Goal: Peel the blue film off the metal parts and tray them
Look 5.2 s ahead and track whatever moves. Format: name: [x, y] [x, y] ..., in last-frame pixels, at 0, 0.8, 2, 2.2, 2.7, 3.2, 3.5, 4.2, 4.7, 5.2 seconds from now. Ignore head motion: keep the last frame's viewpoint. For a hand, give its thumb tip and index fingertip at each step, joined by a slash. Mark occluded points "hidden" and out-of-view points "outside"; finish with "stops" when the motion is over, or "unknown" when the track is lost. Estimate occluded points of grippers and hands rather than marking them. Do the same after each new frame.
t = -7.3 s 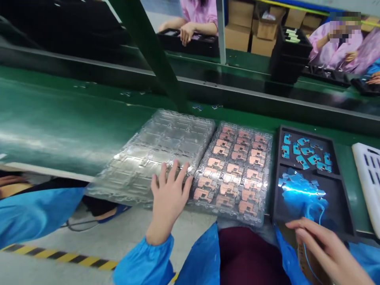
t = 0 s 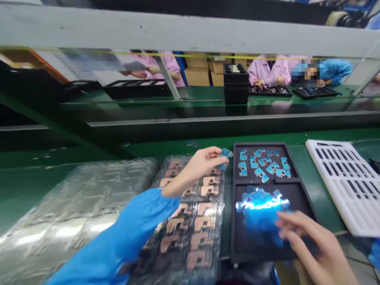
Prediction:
small copper-colored metal part: [224, 158] [246, 237] [239, 230] [238, 228] [234, 219] [242, 237] [222, 225] [217, 163] stops
small copper-colored metal part: [192, 144] [192, 144] [192, 144] [192, 144] [192, 144] [192, 144] [192, 144] [192, 144] [192, 144] [208, 167]
left hand: [229, 157]/[226, 157] [247, 235]/[246, 223] [235, 229]/[239, 222] [234, 227]/[240, 220] [233, 218]/[234, 211] [245, 231]/[245, 233] [219, 216]/[225, 216] [216, 159]/[217, 160] [217, 164]/[217, 163] [225, 144]/[229, 140]
right hand: [287, 237]/[278, 218] [252, 222]/[251, 223] [251, 253]/[240, 246] [249, 258]/[240, 258] [296, 226]/[299, 221] [240, 235]/[240, 234] [242, 242]/[239, 213] [274, 226]/[268, 212] [272, 224]/[266, 217] [281, 227]/[274, 218]

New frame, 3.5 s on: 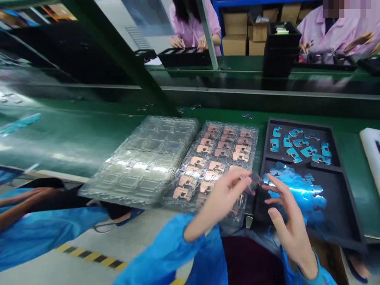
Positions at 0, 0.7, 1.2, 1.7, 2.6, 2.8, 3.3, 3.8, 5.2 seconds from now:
small copper-colored metal part: [254, 183] [249, 134] stops
small copper-colored metal part: [248, 116] [248, 116] [248, 116] [257, 140] [276, 192] [279, 195] [276, 199] [274, 203] [255, 182]
left hand: [251, 176]/[255, 178] [248, 130]/[248, 132] [248, 135]/[248, 136] [257, 118]/[262, 115] [273, 201]/[271, 187] [275, 202]/[274, 193] [272, 197]/[272, 196] [271, 206]/[271, 197] [257, 179]/[254, 179]
right hand: [269, 203]/[269, 180] [300, 204]/[295, 190] [297, 201]/[291, 194] [306, 207]/[300, 197] [286, 188]/[280, 185] [284, 189]/[278, 188] [282, 191]/[276, 190] [279, 198]/[276, 197] [312, 189]/[312, 181]

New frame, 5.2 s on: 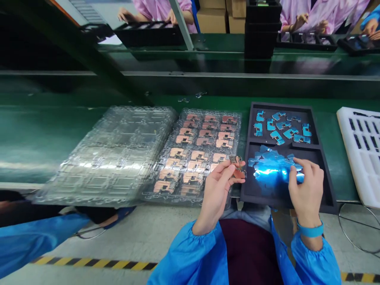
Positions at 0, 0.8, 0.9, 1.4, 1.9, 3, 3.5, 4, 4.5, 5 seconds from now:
small copper-colored metal part: [237, 167] [238, 174] [227, 153] [236, 127] hidden hidden hidden hidden [229, 129] [229, 129]
small copper-colored metal part: hidden hidden hidden hidden hidden hidden hidden [272, 205] [276, 204] [261, 198]
left hand: [238, 164]/[237, 165] [237, 169]/[239, 169] [224, 150]/[230, 148] [233, 123]/[235, 127] [234, 138]/[237, 133] unknown
right hand: [293, 168]/[293, 161] [261, 182]/[252, 180] [261, 183]/[253, 181] unknown

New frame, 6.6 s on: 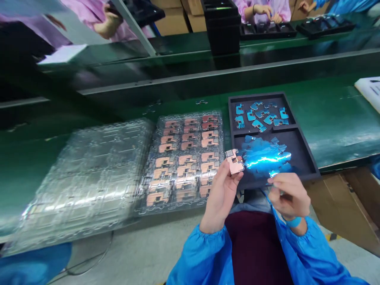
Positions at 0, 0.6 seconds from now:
small copper-colored metal part: [234, 162] [242, 162]
left hand: [231, 160]/[234, 158] [244, 168]/[240, 163]
right hand: [272, 184]/[270, 187] [245, 171]/[248, 172]

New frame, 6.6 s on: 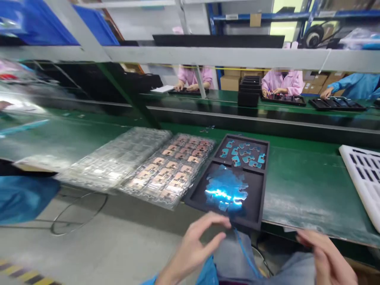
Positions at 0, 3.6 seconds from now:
right hand: [300, 237]/[292, 223] [276, 140]/[276, 140]

